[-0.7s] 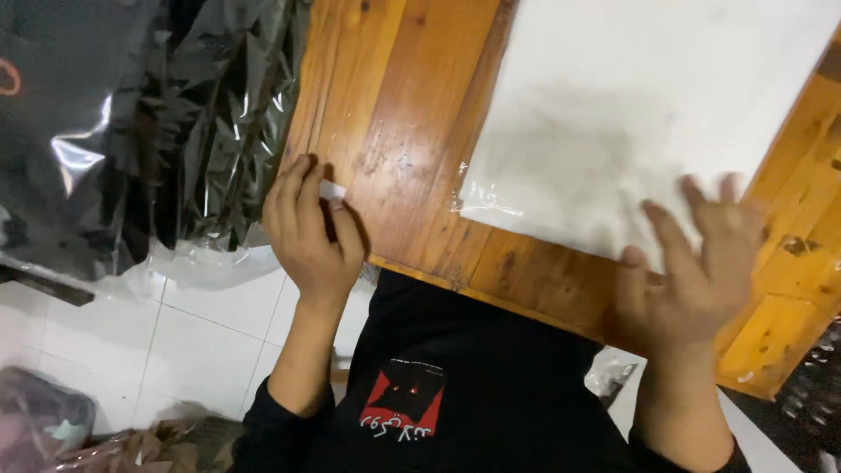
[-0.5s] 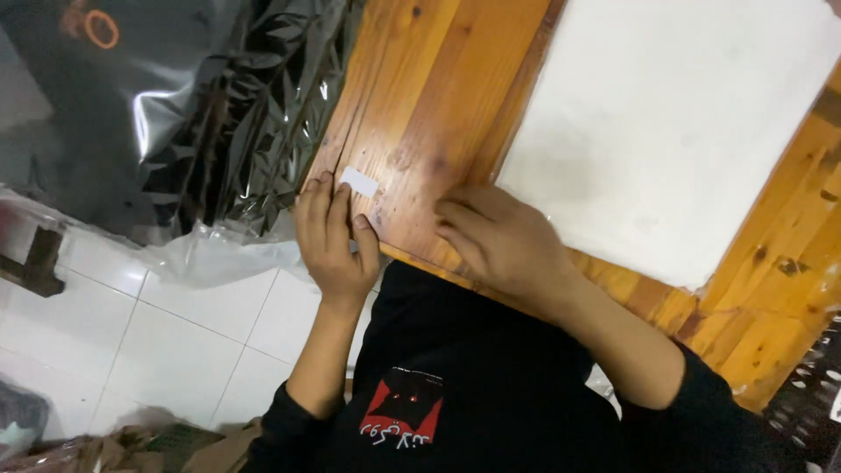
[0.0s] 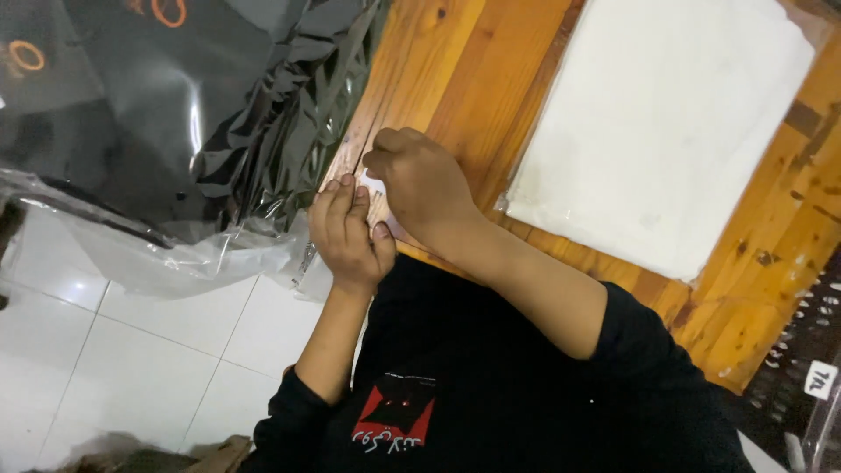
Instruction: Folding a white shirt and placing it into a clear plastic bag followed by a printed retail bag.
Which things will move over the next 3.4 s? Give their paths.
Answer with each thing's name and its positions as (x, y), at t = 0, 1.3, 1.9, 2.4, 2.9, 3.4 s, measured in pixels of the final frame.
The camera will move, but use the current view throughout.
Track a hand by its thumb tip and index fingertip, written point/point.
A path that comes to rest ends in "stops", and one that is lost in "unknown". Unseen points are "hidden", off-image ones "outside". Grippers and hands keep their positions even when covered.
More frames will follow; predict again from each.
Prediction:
small white sticker: (372, 184) hidden (382, 183) (384, 169) (656, 154) outside
folded white shirt in clear plastic bag: (661, 125) (661, 125) (661, 125) (661, 125) (661, 125) (629, 137)
left hand: (383, 227)/(367, 191) (381, 229)/(368, 201) (381, 228)/(364, 184) (383, 225)/(369, 178) (567, 164)/(559, 106) outside
right hand: (367, 169)/(378, 180) (364, 174)/(368, 168) (388, 167)/(393, 180) (387, 190)/(382, 184) (675, 143)/(654, 140) outside

